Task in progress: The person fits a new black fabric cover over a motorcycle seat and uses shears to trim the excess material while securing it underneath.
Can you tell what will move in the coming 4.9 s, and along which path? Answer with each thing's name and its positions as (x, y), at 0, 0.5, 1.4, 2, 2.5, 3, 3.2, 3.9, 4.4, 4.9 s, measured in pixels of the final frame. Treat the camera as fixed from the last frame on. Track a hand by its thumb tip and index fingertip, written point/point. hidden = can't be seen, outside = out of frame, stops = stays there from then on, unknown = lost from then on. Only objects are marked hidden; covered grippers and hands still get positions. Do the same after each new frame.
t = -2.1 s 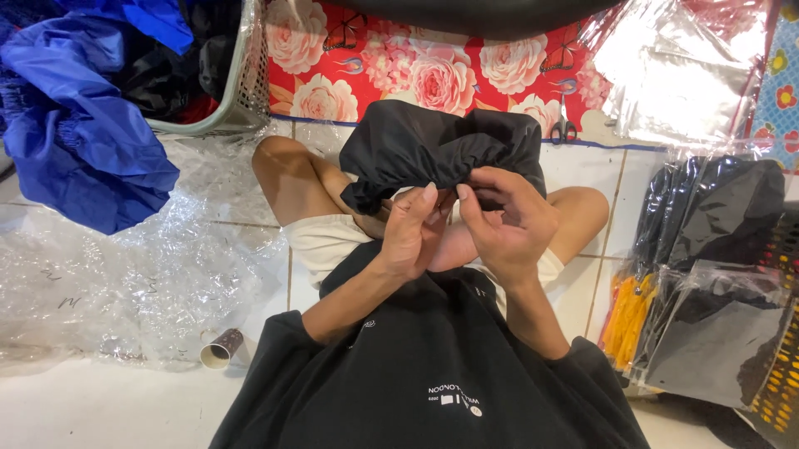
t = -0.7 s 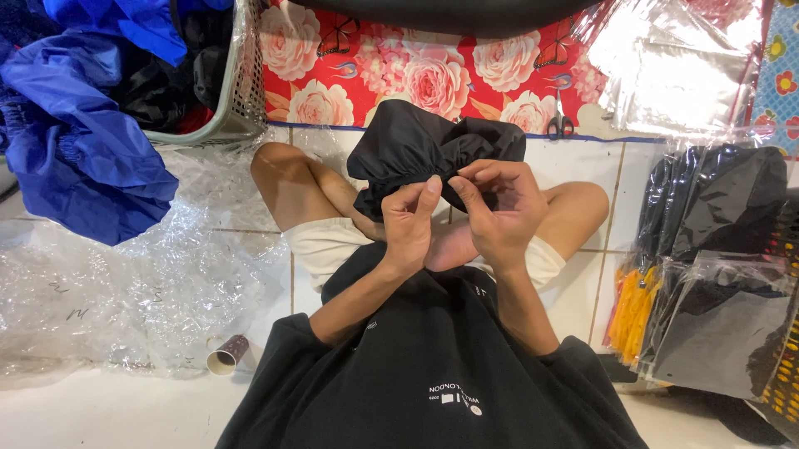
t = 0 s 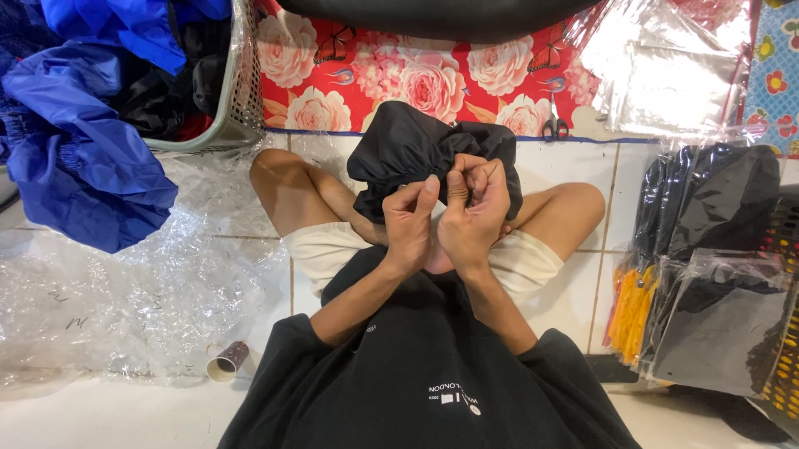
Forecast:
black fabric seat cover: (428, 147) (422, 145) (422, 139) (430, 141) (416, 133) (425, 134) (441, 136) (423, 142) (432, 155) (429, 157)
left hand: (434, 182)/(444, 190) (430, 178)/(442, 184) (427, 175)/(443, 176) (429, 177)/(444, 184) (431, 171)/(434, 176) (449, 188)/(436, 146) (447, 190)/(443, 157) (441, 182)/(437, 169) (443, 188)/(438, 186) (426, 166)/(442, 159)
right hand: (453, 162)/(471, 191) (448, 159)/(463, 180) (456, 174)/(471, 182) (451, 180)/(465, 190) (452, 176)/(461, 167) (437, 185)/(449, 161) (437, 183)/(451, 165) (435, 195)/(452, 168) (440, 193)/(444, 187) (447, 200)/(442, 197)

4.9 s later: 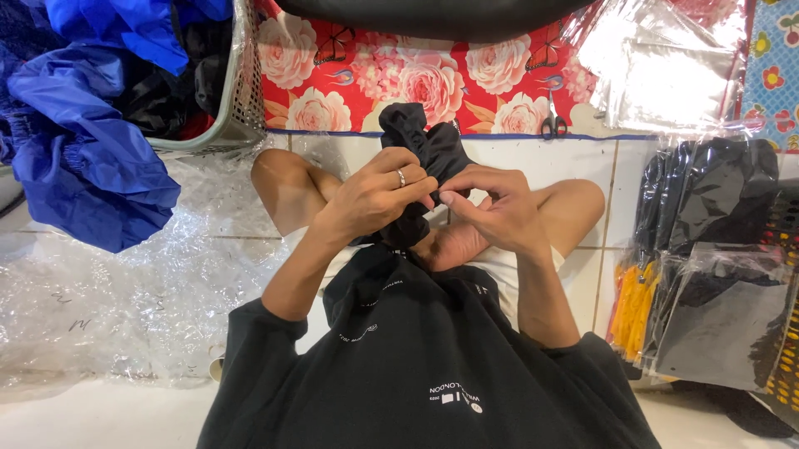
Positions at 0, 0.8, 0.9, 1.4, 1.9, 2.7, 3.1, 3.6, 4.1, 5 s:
black fabric seat cover: (427, 152) (439, 160) (438, 152) (437, 161) (438, 154) (438, 197) (441, 188) (437, 193) (433, 202) (418, 222)
black-handled scissors: (553, 117) (553, 117) (553, 117) (553, 117) (553, 117) (553, 117) (556, 124) (551, 133) (545, 127) (432, 210)
left hand: (424, 160)/(440, 153) (436, 191)/(438, 180) (437, 193)/(443, 177) (438, 188)/(438, 183) (436, 183)/(434, 180) (432, 183)/(435, 184) (425, 183)/(428, 185) (422, 187)/(424, 189) (423, 196)/(426, 197) (423, 196)/(427, 201)
right hand: (446, 195)/(441, 192) (446, 182)/(446, 190) (447, 182)/(449, 190) (447, 179)/(442, 184) (441, 176)/(439, 181) (532, 125)/(539, 113) (534, 137)/(539, 131) (542, 143)/(557, 134) (537, 144)/(544, 124) (469, 212)/(458, 185)

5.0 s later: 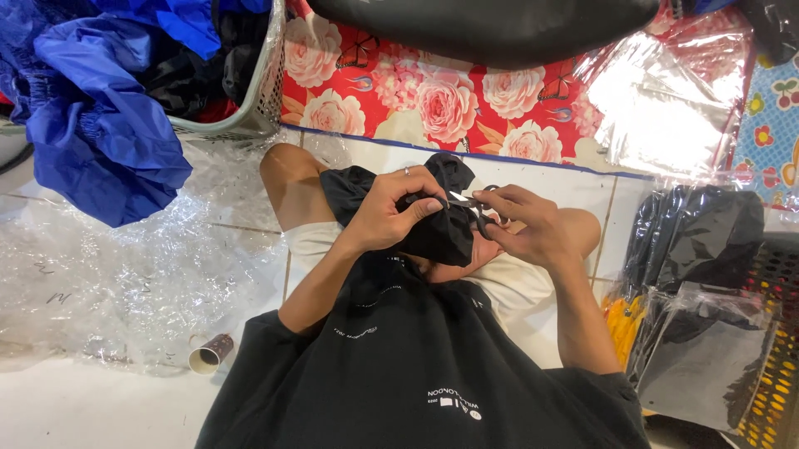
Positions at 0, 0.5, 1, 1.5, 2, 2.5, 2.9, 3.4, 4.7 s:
black fabric seat cover: (434, 224) (435, 224) (437, 224) (438, 225) (440, 223) (444, 212) (437, 161) (439, 166) (447, 170)
black-handled scissors: (472, 206) (475, 212) (484, 212) (484, 214) (494, 209) (533, 194) (519, 198) (535, 185) (510, 207)
left hand: (442, 200)/(445, 206) (443, 200)/(444, 206) (444, 201)/(446, 208) (444, 204)/(446, 210) (447, 203)/(449, 210) (449, 201)/(451, 191) (451, 200)/(450, 191) (463, 199)/(466, 188) (454, 209)/(462, 207)
right hand: (480, 222)/(474, 194) (480, 226)/(475, 199) (482, 225)/(477, 197) (480, 223)/(473, 204) (485, 208)/(477, 198) (478, 198)/(499, 173) (455, 197)/(474, 177) (478, 185)/(489, 172) (470, 214)/(472, 195)

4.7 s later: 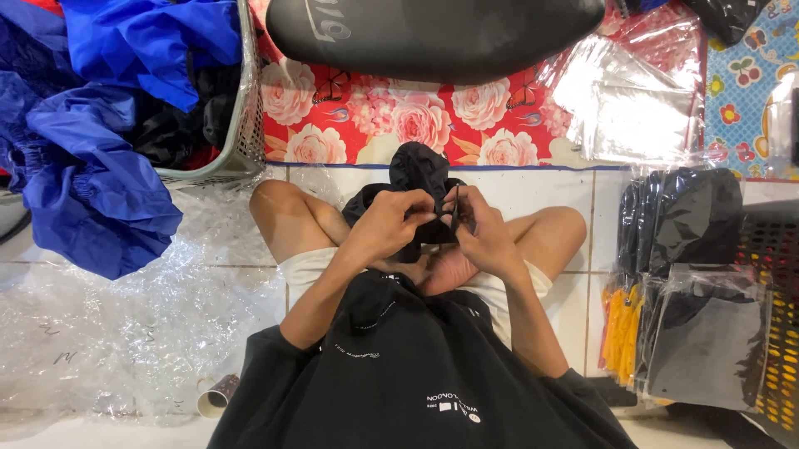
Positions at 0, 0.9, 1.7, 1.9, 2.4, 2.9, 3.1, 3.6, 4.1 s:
black fabric seat cover: (416, 181) (433, 177) stops
black-handled scissors: (456, 206) (486, 235) (472, 251) (471, 250) (478, 248) (468, 248) (462, 249) (462, 245) (488, 222)
left hand: (427, 217)/(434, 214) (450, 205)/(449, 212) (455, 209)/(457, 209) (453, 208)/(454, 210) (455, 213)/(458, 207) (455, 210)/(455, 213) (452, 207)/(453, 212) (454, 201)/(454, 212) (445, 196)/(447, 208)
right hand: (444, 220)/(443, 202) (506, 234)/(462, 229) (495, 258)/(455, 262) (492, 256)/(453, 261) (502, 254)/(459, 258) (485, 252)/(451, 256) (473, 253)/(445, 253) (463, 246)/(445, 247) (461, 227)/(481, 214)

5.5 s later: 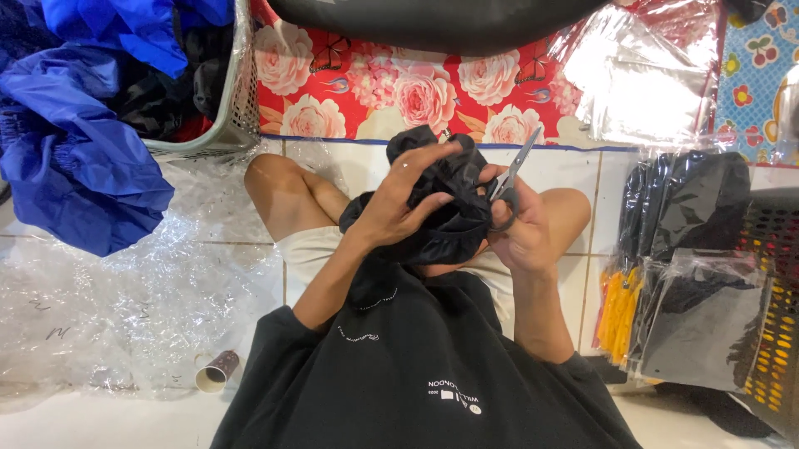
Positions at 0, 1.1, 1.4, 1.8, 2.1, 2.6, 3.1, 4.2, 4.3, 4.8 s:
black fabric seat cover: (439, 206) (450, 183) (450, 207) (447, 219) (444, 207) (443, 206) (446, 210) (429, 188) stops
black-handled scissors: (513, 172) (499, 175) (497, 156) (474, 164) (511, 166) (503, 159) (509, 157) (486, 181) (490, 178) (501, 172)
left hand: (450, 192)/(452, 153) (443, 198)/(452, 182) (425, 196)/(442, 209) (450, 192)/(442, 203) (446, 174)/(434, 185) (444, 185)/(433, 191) (449, 199)/(437, 199) (455, 199)/(458, 171) (456, 196)/(456, 179) (457, 196)/(460, 182)
right hand: (491, 198)/(485, 174) (473, 198)/(477, 170) (480, 177)/(476, 160) (479, 178)/(464, 171) (478, 170)/(504, 151) (477, 183)/(484, 165) (481, 185)/(489, 165) (457, 180)/(474, 171) (462, 178)/(477, 170) (470, 175)/(484, 162)

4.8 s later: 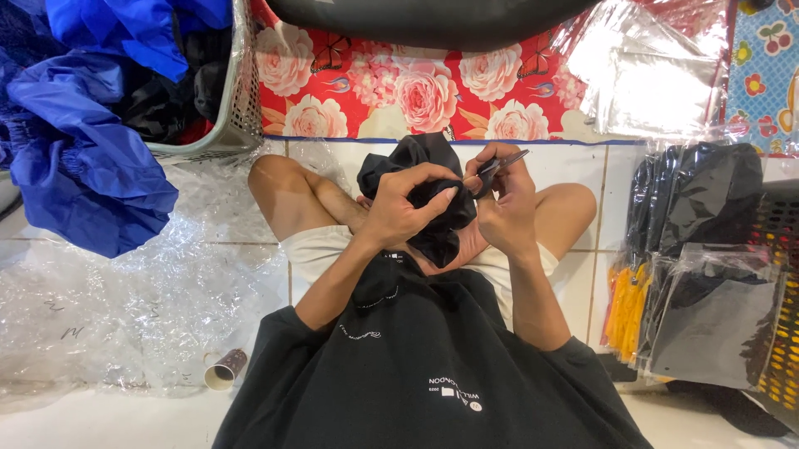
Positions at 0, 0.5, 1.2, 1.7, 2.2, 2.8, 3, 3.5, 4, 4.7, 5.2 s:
black fabric seat cover: (424, 187) (424, 192) (427, 192) (424, 188) (426, 187) (430, 184) (432, 183) (432, 184) (409, 186) (394, 187) (430, 184)
black-handled scissors: (497, 168) (465, 191) (488, 184) (447, 209) (443, 206) (448, 200) (448, 199) (476, 194) (481, 186) (469, 187) (514, 157)
left hand: (452, 194)/(455, 179) (441, 194)/(447, 183) (436, 174)/(440, 170) (433, 160)/(434, 160) (428, 160)/(427, 162) (446, 161)/(443, 163) (452, 163)/(451, 163) (433, 159)/(431, 161) (341, 164)/(335, 160) (250, 197)/(227, 171) (434, 201)/(428, 174)
right hand: (465, 173)/(480, 159) (449, 186)/(455, 175) (479, 196)/(463, 179) (466, 218)/(426, 219) (460, 215)/(421, 214) (442, 206)/(429, 206) (439, 207)/(430, 205) (455, 191)/(481, 173) (463, 185)/(478, 170) (451, 193)/(463, 174) (487, 178)/(507, 162)

